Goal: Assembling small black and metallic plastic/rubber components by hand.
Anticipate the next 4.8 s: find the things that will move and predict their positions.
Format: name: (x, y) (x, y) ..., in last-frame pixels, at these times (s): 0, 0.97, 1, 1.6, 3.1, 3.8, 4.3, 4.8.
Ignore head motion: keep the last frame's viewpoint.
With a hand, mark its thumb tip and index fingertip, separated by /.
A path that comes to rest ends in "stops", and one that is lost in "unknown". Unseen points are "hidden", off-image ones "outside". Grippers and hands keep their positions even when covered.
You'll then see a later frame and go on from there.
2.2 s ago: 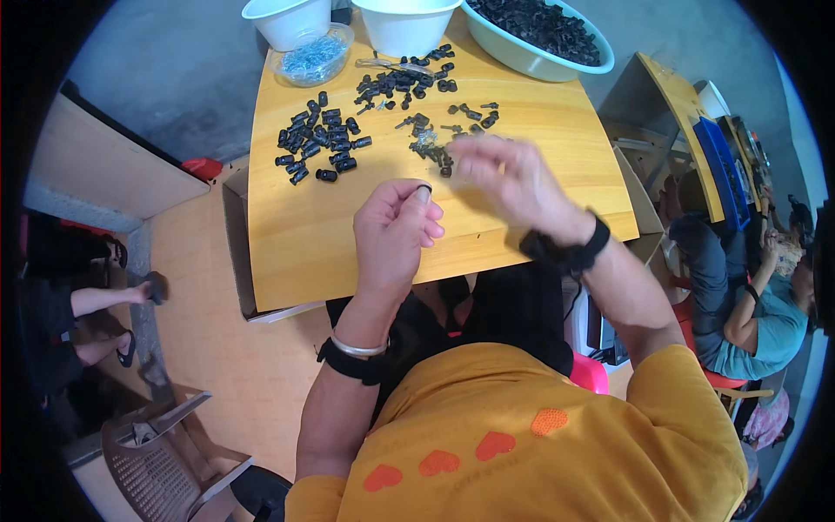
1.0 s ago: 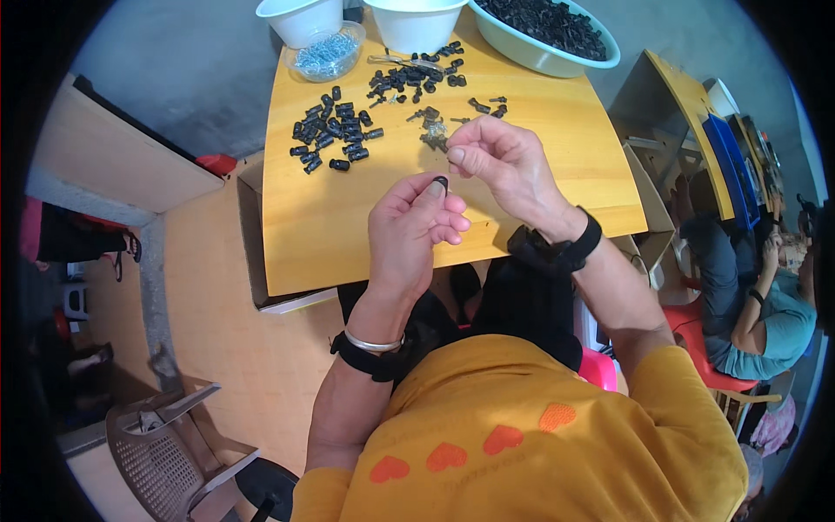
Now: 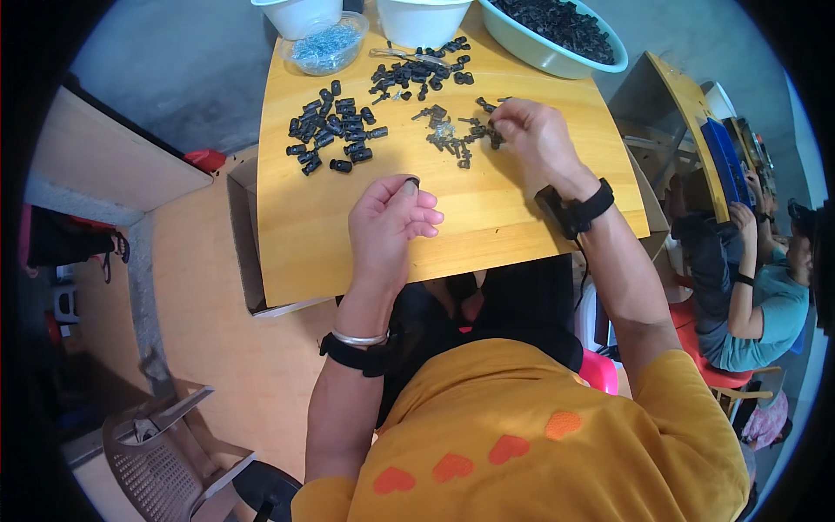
black cylindrical plastic housing: (412, 183) (424, 185) (426, 185) (444, 184) (457, 194) (462, 198) (463, 200) (459, 204)
small black plastic pin: hidden hidden hidden (479, 146) (459, 183) (460, 185) (460, 188) hidden
left hand: (410, 184)/(417, 182) (419, 185)/(425, 180) (420, 185)/(426, 180) (438, 183)/(449, 178) (448, 193)/(460, 189) (449, 195)/(460, 191) (453, 196)/(465, 196) (449, 202)/(462, 201)
right hand: (502, 124)/(498, 122) (492, 144)/(492, 143) (492, 145)/(491, 144) (488, 155)/(483, 151) (463, 215)/(463, 177) (474, 187)/(468, 181) (473, 189)/(469, 183) (462, 222)/(464, 190)

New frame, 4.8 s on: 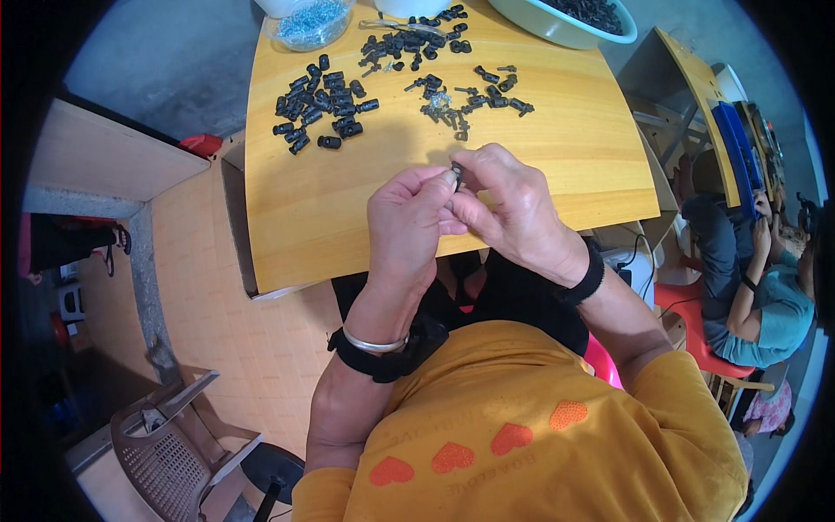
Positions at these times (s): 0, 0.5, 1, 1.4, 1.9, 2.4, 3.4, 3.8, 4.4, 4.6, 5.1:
black cylindrical plastic housing: hidden hidden hidden hidden hidden (437, 152) (412, 143) (411, 145) stops
left hand: (444, 176)/(459, 174) (438, 177)/(449, 176) (299, 97)/(310, 100) (331, 89)/(338, 89) (425, 128)/(428, 124) (426, 150)/(432, 147) (405, 142)/(411, 140) (405, 145)/(416, 137) (400, 148)/(411, 139) stops
right hand: (458, 197)/(460, 162) (450, 197)/(447, 171) (511, 117)/(508, 103) (476, 49)/(469, 46) (460, 91)/(449, 87) (450, 162)/(444, 151) (397, 68)/(398, 66) (441, 31)/(442, 30) (493, 49)/(487, 47) (494, 50)/(489, 48) (489, 57)/(501, 59)

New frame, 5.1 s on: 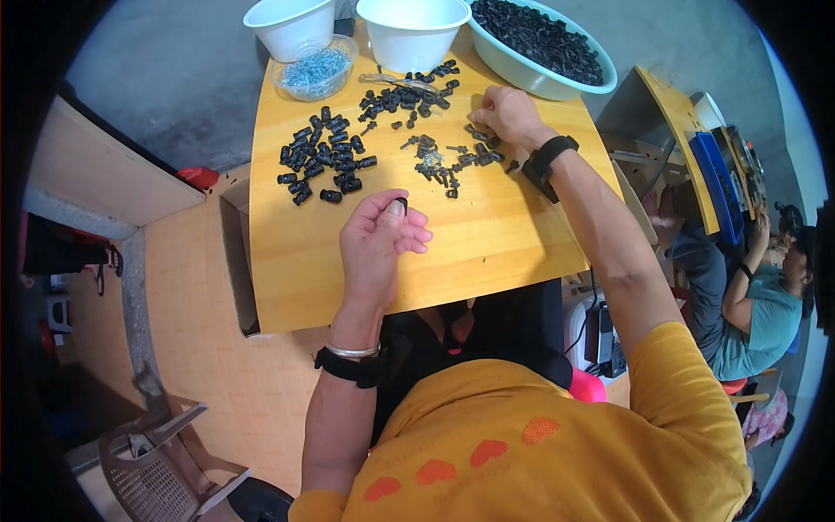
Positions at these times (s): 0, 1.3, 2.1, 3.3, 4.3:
black cylindrical plastic housing: (402, 204) (448, 212) (439, 218) (434, 208) (443, 202)
left hand: (395, 205)/(406, 195) (444, 217)/(450, 204) (438, 222)/(441, 213) (430, 211)/(435, 204) (441, 204)/(448, 196)
right hand: (479, 112)/(490, 113) (463, 190)/(454, 191) (459, 215)/(456, 212) (477, 121)/(472, 117) (457, 188)/(449, 185)

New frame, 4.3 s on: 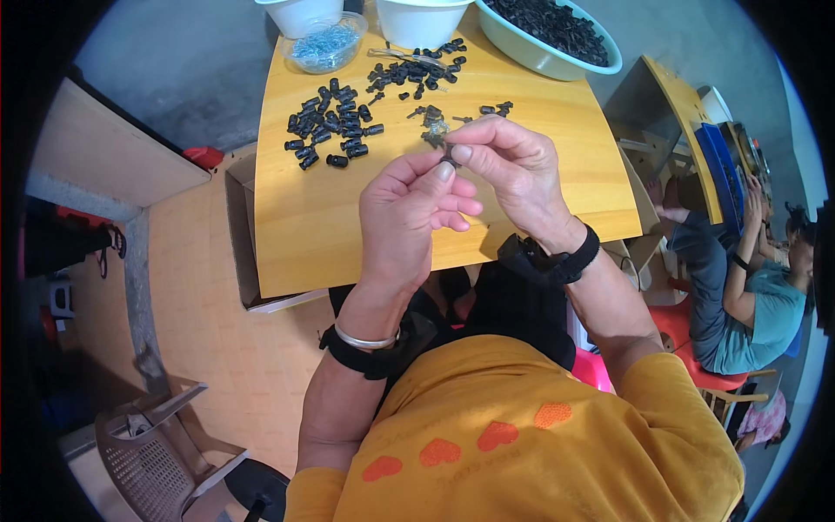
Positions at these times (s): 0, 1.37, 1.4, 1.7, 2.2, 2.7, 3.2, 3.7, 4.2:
black cylindrical plastic housing: (447, 162) (447, 184) (446, 184) (443, 182) (445, 184) (445, 187) hidden hidden hidden
small black plastic pin: (445, 145) (450, 173) (449, 173) (447, 171) hidden hidden hidden hidden hidden
left hand: (446, 162)/(453, 157) (435, 172)/(450, 177) (435, 172)/(450, 178) (437, 170)/(447, 174) (436, 170)/(447, 178) (435, 171)/(449, 179) (332, 126)/(339, 127) (333, 105)/(339, 106) (401, 141)/(404, 139)
right hand: (461, 147)/(453, 144) (453, 196)/(456, 166) (453, 197)/(455, 167) (449, 201)/(450, 165) (445, 202)/(448, 169) (445, 202)/(446, 182) (498, 150)/(500, 137) (482, 75)/(478, 75) (462, 82)/(462, 76)

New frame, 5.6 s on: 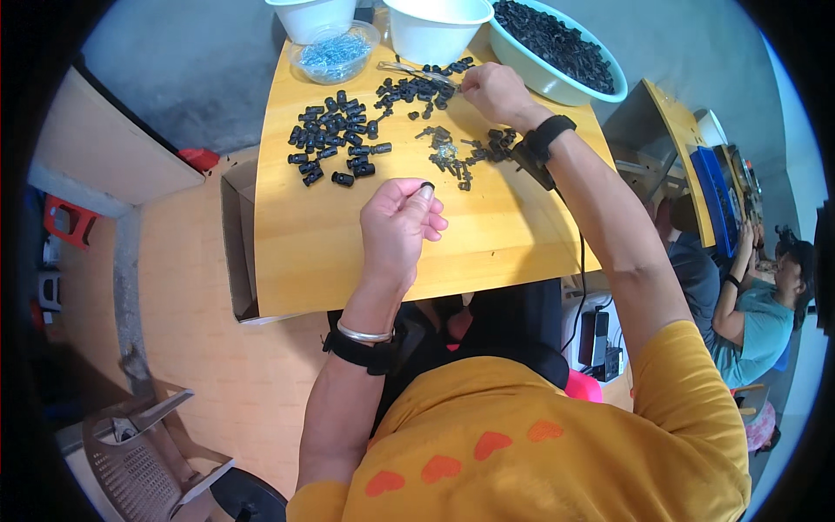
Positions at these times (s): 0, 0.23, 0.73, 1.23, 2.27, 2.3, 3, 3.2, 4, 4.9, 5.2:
black cylindrical plastic housing: (428, 187) (431, 187) (423, 187) (457, 204) hidden hidden (449, 204) stops
left hand: (428, 188)/(430, 187) (428, 188)/(432, 188) (424, 190)/(429, 187) (457, 210)/(458, 199) (474, 238)/(477, 231) (474, 235)/(477, 228) (448, 205)/(454, 205) stops
right hand: (469, 93)/(468, 90) (469, 92)/(467, 90) (461, 104)/(465, 104) (469, 201)/(470, 200) (478, 221)/(453, 228) (480, 218)/(451, 225) (531, 127)/(529, 127) (521, 125)/(520, 123) (489, 143)/(486, 138) (516, 124)/(516, 123) (464, 118)/(460, 116)

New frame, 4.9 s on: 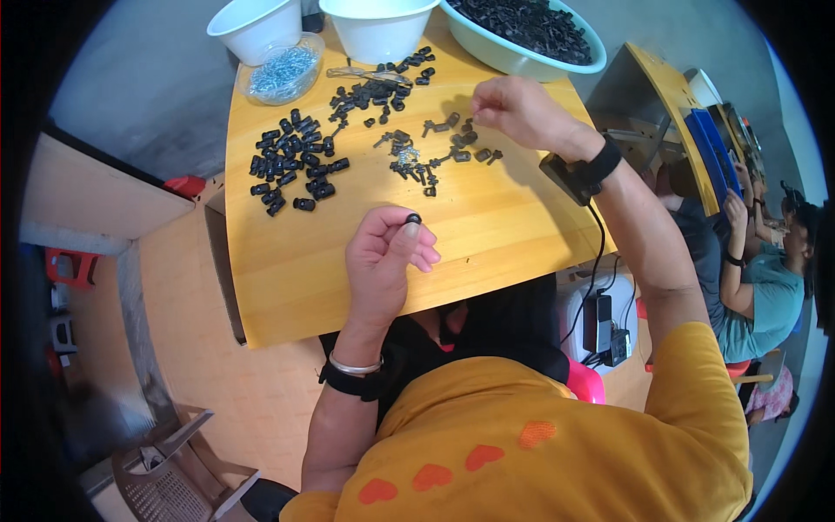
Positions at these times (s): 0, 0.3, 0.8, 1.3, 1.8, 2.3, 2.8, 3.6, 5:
left hand: (410, 224)/(416, 217) (414, 224)/(420, 219) (416, 222)/(421, 220) (410, 219)/(417, 216) (410, 216)/(422, 211) (412, 218)/(425, 214) (412, 213)/(423, 211) (409, 215)/(426, 221) (293, 137)/(302, 139)
right hand: (481, 114)/(482, 112) (424, 116)/(419, 114) (405, 140)/(403, 135) (403, 127)/(407, 126) (425, 197)/(416, 193) (430, 204)/(425, 198) (432, 202)/(433, 198) (425, 233)/(425, 208) (442, 77)/(430, 62)

